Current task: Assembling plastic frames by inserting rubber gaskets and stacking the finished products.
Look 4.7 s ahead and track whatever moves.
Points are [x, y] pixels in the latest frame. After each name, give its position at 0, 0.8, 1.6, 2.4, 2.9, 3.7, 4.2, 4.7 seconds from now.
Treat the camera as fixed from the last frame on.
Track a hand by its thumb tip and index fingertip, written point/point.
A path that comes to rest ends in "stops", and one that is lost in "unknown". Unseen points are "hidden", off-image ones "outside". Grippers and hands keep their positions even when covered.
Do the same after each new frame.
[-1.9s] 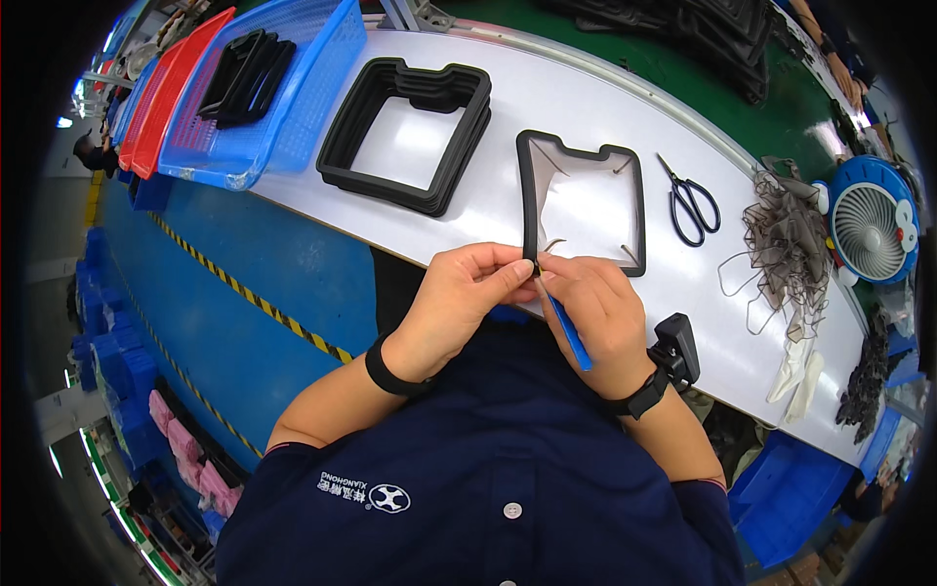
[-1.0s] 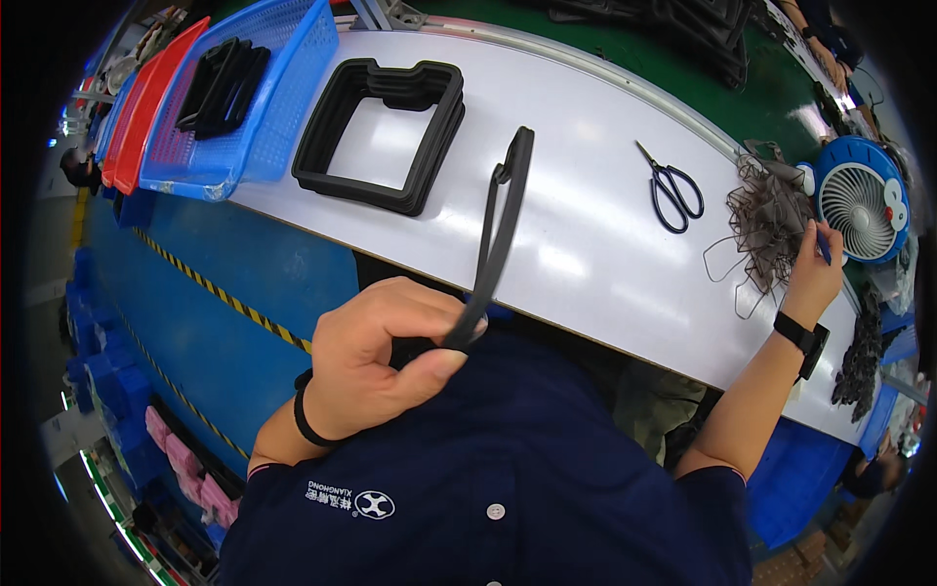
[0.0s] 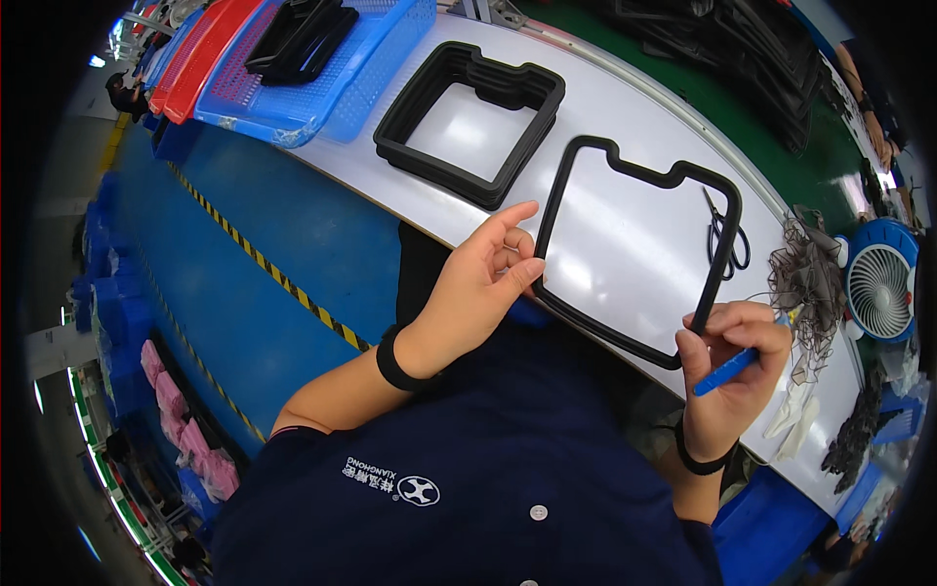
black rubber gasket frame: [637, 249] [484, 103] [471, 112] stops
black rubber gasket frame: hidden hidden outside [637, 234] [637, 224] [634, 221] [628, 232] [568, 278]
blue craft knife: [736, 363] [601, 154] [672, 7] [722, 383] [651, 330] [638, 331] [628, 334] [667, 317]
left hand: [540, 267]/[540, 216] [393, 114]/[389, 85] [421, 164]/[418, 142] [599, 283]/[602, 267] [598, 286]/[601, 240] [587, 284]/[596, 232] [582, 294]/[593, 241] [488, 341]/[513, 302]
right hand: [671, 335]/[726, 325] [553, 142]/[580, 124] outside [692, 346]/[693, 309] [624, 311]/[635, 296] [605, 313]/[618, 301] [624, 299]/[631, 284] [851, 269]/[854, 273]

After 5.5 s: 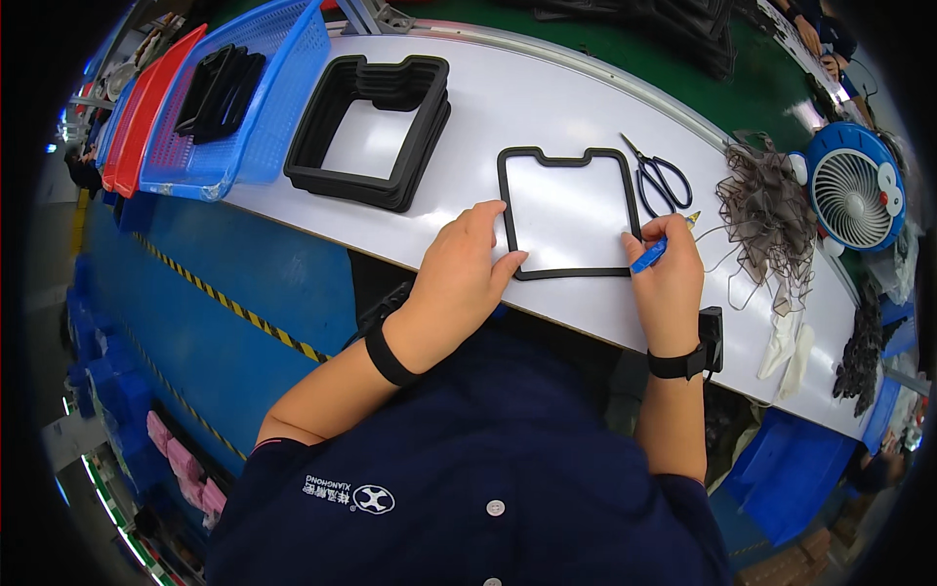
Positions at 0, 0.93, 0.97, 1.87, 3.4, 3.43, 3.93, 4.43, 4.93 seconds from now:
black rubber gasket frame: [570, 214] [547, 246] [549, 246] [544, 280] [541, 287] [541, 287] [529, 280] [529, 277] [541, 236]
blue craft knife: [659, 248] [627, 209] [622, 205] [613, 242] [615, 237] [610, 239] [681, 263] [665, 306] [657, 294]
left hand: [512, 255]/[502, 207] [512, 246]/[518, 238] [519, 255]/[526, 249] [529, 223]/[543, 225] [541, 250]/[552, 232] [540, 250]/[552, 232] [503, 218]/[508, 201] [436, 319]/[445, 316] [463, 309]/[467, 293]
right hand: [631, 241]/[652, 237] [612, 213]/[621, 190] [607, 210]/[612, 185] [593, 240]/[585, 238] [580, 239]/[618, 222] [574, 241]/[610, 223] [665, 262]/[665, 246] [638, 283]/[647, 285] [605, 297]/[638, 247]

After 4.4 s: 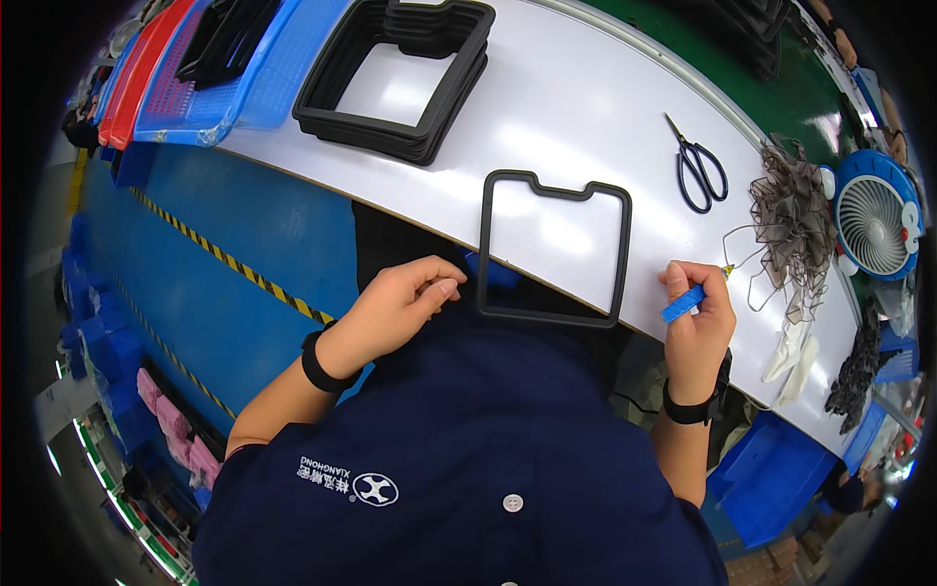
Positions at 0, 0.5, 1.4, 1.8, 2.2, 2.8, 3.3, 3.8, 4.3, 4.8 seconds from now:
black rubber gasket frame: [553, 249] [576, 207] [395, 57] [392, 68] stops
black rubber gasket frame: hidden hidden hidden hidden outside [572, 164] [586, 173] [584, 180] [556, 213] [569, 222]
blue craft knife: [693, 297] [691, 286] [530, 73] outside outside [656, 270] [577, 299] [595, 295] [779, 267] [811, 230]
thin gray rubber film: hidden hidden hidden hidden hidden [551, 199] [554, 204] [551, 206] [507, 216] [510, 211]
left hand: [450, 284]/[459, 281] [485, 277]/[489, 260] [303, 101]/[299, 72] [372, 145]/[358, 111] [358, 140]/[338, 100] [522, 210]/[539, 198] [524, 216]/[540, 197] [522, 229]/[538, 206] [494, 263]/[502, 224] [573, 311]/[573, 290]
right hand: [668, 270]/[676, 273] [638, 280]/[677, 234] [474, 79]/[506, 35] outside outside [628, 265]/[626, 217] [550, 270]/[557, 256] [604, 237]/[605, 225] [756, 242]/[762, 242] [788, 210]/[791, 213]

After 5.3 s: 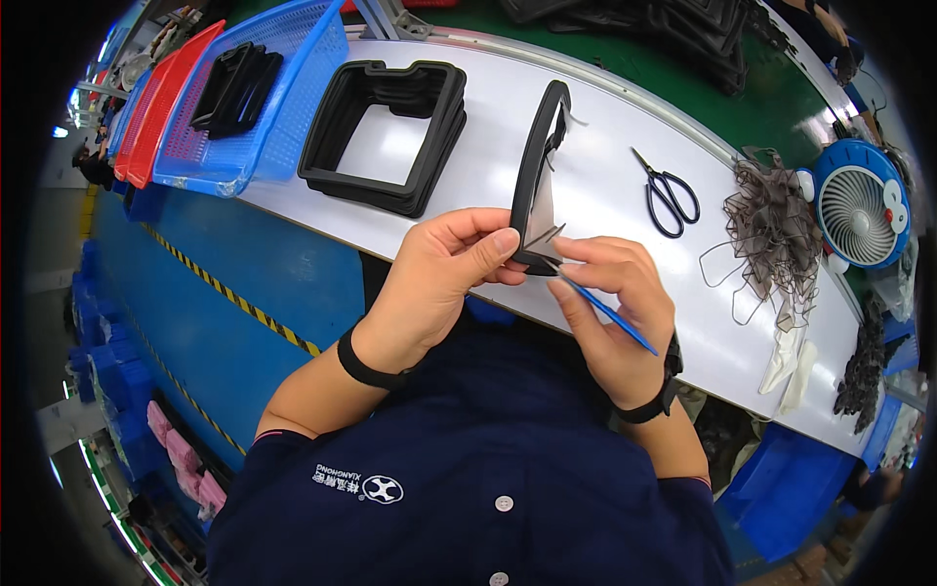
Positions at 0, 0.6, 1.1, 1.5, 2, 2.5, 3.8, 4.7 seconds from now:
black rubber gasket frame: [542, 183] [525, 186] [551, 235] [535, 267] [524, 260] [530, 236] [507, 244] [519, 249]
blue craft knife: [606, 311] [577, 307] [774, 206] [824, 270] [677, 264] [808, 201] [684, 227] [670, 277]
dark blue scissors: [665, 193] [665, 193] [665, 193] [665, 193] [665, 193] [665, 193] [663, 186] [648, 259]
thin gray rubber film: [543, 212] [538, 210] [700, 209] [717, 250] [638, 226] [717, 175] hidden hidden
left hand: [509, 232]/[525, 220] [501, 246]/[517, 233] [461, 258]/[475, 254] [427, 272]/[433, 269] [537, 337]/[558, 295] [563, 326]/[598, 292] [550, 214]/[563, 199] [545, 199]/[554, 197]
right hand: [561, 284]/[576, 270] [529, 288]/[540, 273] [757, 181]/[760, 180] [814, 247]/[816, 256] [664, 242]/[662, 224] [777, 163]/[786, 165] [687, 213]/[694, 196] [633, 273]/[658, 242]

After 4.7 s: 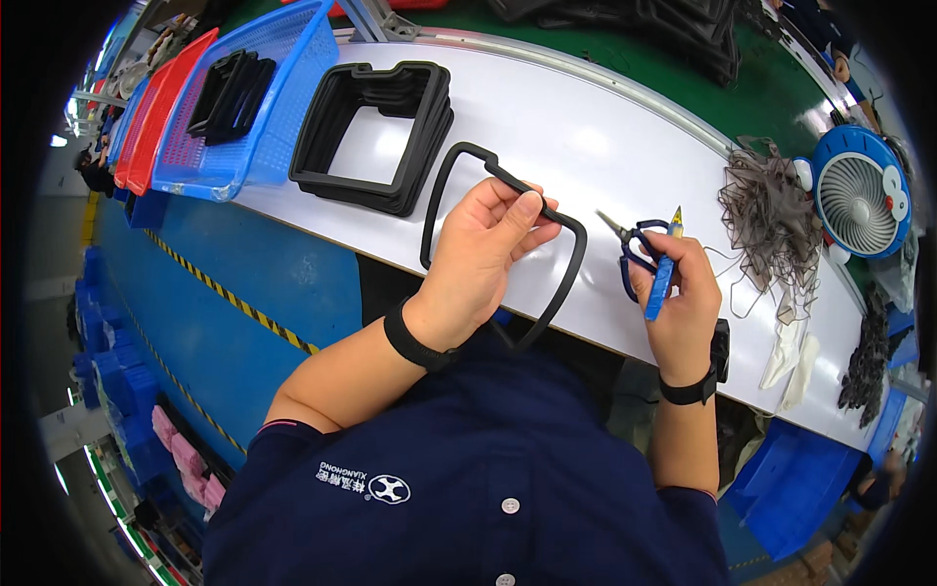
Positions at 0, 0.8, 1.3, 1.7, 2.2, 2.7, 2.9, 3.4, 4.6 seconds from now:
blue craft knife: [663, 270] [662, 286] [658, 284] [657, 284] [652, 284] [668, 284] [665, 289] stops
left hand: [530, 194]/[540, 192] [548, 197]/[550, 198] [548, 198]/[551, 204] [550, 205]/[555, 201] [553, 211]/[558, 204] [554, 217]/[560, 207] [553, 215]/[559, 206] stops
right hand: [625, 267]/[649, 234] [636, 279]/[653, 252] [630, 278]/[650, 251] [627, 283]/[649, 254] [623, 282]/[645, 253] [634, 281]/[658, 252] [635, 285]/[658, 259] [627, 286]/[648, 256] [637, 287]/[653, 260]

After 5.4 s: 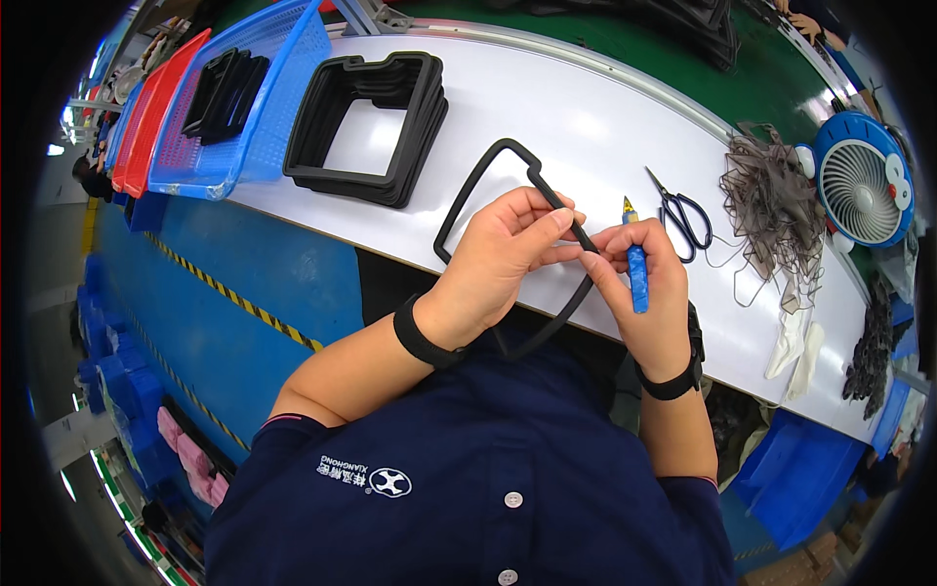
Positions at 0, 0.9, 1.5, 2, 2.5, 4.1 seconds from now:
black rubber gasket frame: [515, 249] [593, 243] [592, 238] [361, 115] stops
black rubber gasket frame: hidden hidden hidden hidden outside [569, 211]
blue craft knife: [635, 261] [762, 241] [685, 277] [460, 126] outside [558, 308]
left hand: [560, 207]/[570, 206] [482, 246]/[502, 242] [529, 266]/[536, 207] [297, 147]/[285, 111] [369, 193]/[354, 170] [509, 240]/[517, 214]
right hand: [587, 258]/[612, 253] [724, 213]/[735, 211] [643, 274]/[669, 261] [414, 140]/[444, 117] outside [529, 288]/[536, 275]

